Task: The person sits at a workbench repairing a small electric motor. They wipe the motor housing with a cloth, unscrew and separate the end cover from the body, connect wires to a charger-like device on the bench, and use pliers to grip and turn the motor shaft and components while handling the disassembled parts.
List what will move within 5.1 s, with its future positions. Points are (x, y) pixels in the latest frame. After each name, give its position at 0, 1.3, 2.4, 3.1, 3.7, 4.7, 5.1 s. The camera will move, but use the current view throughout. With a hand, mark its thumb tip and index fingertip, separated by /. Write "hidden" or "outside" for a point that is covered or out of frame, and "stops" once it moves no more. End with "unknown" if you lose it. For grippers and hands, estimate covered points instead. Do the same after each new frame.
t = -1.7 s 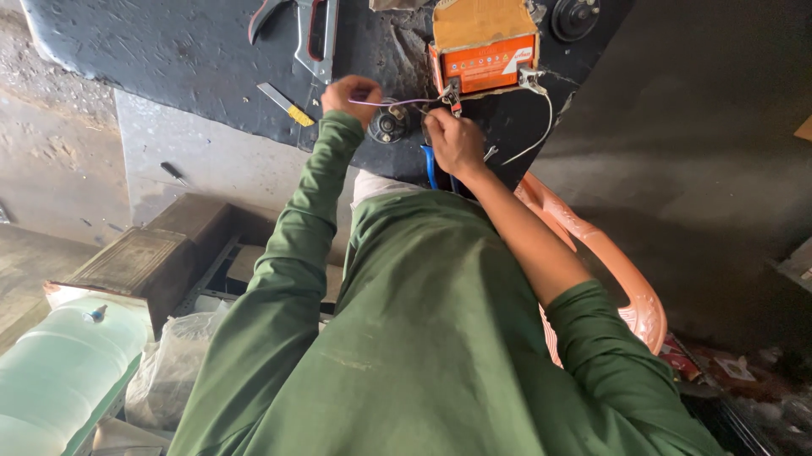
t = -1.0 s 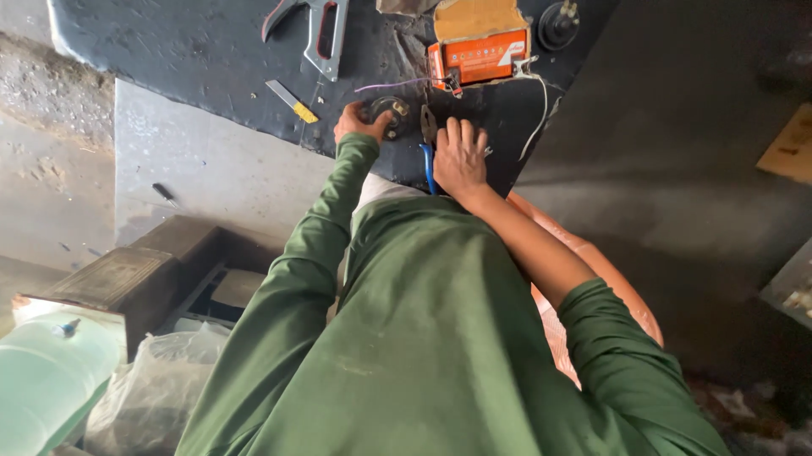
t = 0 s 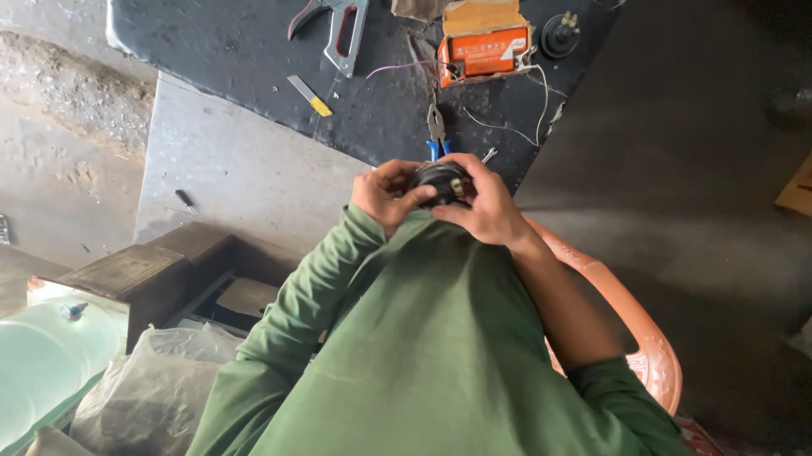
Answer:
round black motor housing: (441, 185) (481, 200) (417, 232) (387, 235) (404, 247) (392, 163) (406, 154)
blue-handled pliers: (436, 136) (436, 136) (459, 139) (472, 246) (476, 257) (471, 199) (496, 213)
left hand: (432, 193)/(425, 170) (467, 218)/(466, 173) (418, 243)/(425, 218) (393, 251)/(390, 223) (408, 262)/(410, 234) (407, 164)/(393, 147) (385, 116)/(406, 130)
right hand: (434, 216)/(440, 165) (476, 230)/(484, 187) (459, 178)/(460, 172) (540, 278)/(492, 249) (530, 281)/(521, 233) (509, 238)/(503, 202) (507, 269)/(491, 234)

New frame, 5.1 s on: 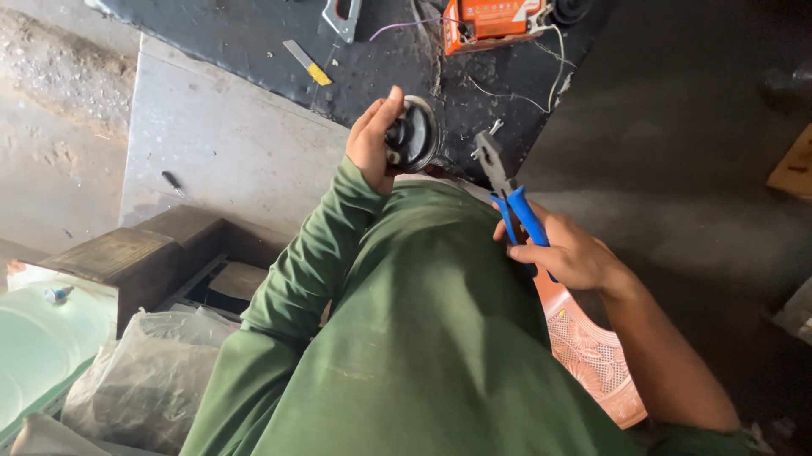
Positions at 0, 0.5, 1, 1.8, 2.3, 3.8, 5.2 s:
round black motor housing: (411, 133) (444, 116) (454, 118) (467, 119) (450, 135) (440, 141) (484, 103)
blue-handled pliers: (507, 193) (503, 190) (502, 193) (504, 202) (497, 210) (607, 171) (516, 188)
left hand: (389, 92)/(410, 108) (416, 80)/(438, 101) (458, 105)/(429, 112) (439, 101)/(442, 100) (457, 141)/(457, 117) (447, 77)/(465, 119) (496, 60)/(467, 72)
right hand: (514, 253)/(497, 217) (520, 250)/(501, 184) (525, 252)/(505, 211) (522, 263)/(503, 199) (521, 257)/(509, 207) (571, 184)/(619, 152) (526, 224)/(532, 182)

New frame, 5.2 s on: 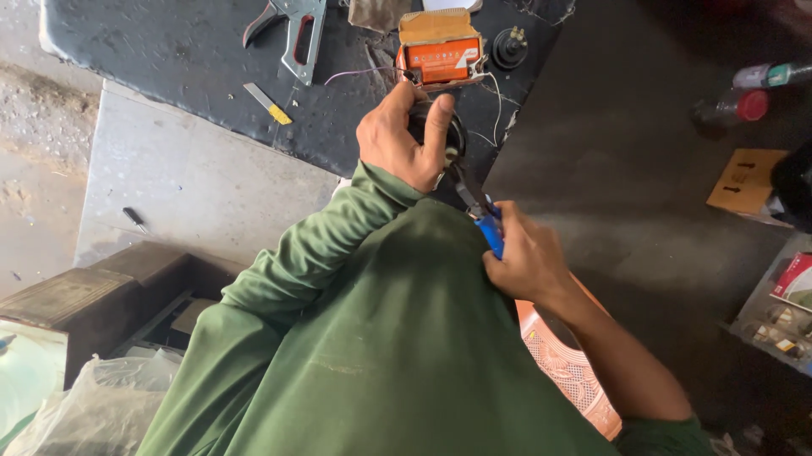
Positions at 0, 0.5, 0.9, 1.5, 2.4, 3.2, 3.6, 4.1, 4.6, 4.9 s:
round black motor housing: (447, 134) (414, 92) (357, 146) (351, 140) stops
blue-handled pliers: (481, 213) (456, 170) (419, 160) (427, 167) stops
purple wire: (357, 72) (357, 72) (357, 72) (357, 72) outside outside outside stops
white wire with dark end: (496, 128) (496, 128) (496, 128) (496, 128) (475, 97) (467, 90) stops
left hand: (449, 99)/(425, 109) (410, 66)/(393, 67) (355, 133)/(342, 130) (362, 117)/(334, 107) (363, 116)/(365, 114) stops
right hand: (493, 246)/(498, 205) (468, 207)/(474, 170) (433, 184)/(440, 163) (442, 139)/(444, 128) (385, 138)/(387, 136) (371, 134)/(374, 132) stops

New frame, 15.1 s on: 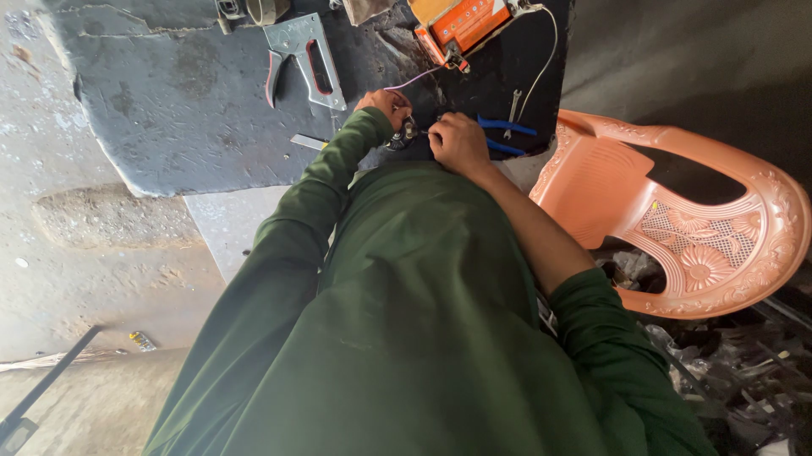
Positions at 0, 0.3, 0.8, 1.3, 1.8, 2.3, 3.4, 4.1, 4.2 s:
purple wire: (412, 79) (411, 76) (413, 77) (413, 77) (413, 75) (367, 69) (380, 94) stops
white wire with dark end: (544, 67) (546, 66) (547, 66) (548, 65) (547, 65) (533, 69) (514, 51) stops
left hand: (407, 111)/(408, 107) (407, 106)/(407, 103) (407, 110)/(407, 106) (407, 109)/(407, 106) (405, 108)/(405, 105) (354, 103)/(351, 99) (381, 132)/(375, 133) stops
right hand: (430, 135)/(432, 134) (432, 133)/(435, 132) (430, 135)/(432, 134) (429, 135)/(431, 135) (429, 135)/(431, 135) (432, 134)/(432, 132) (401, 116)/(401, 113) stops

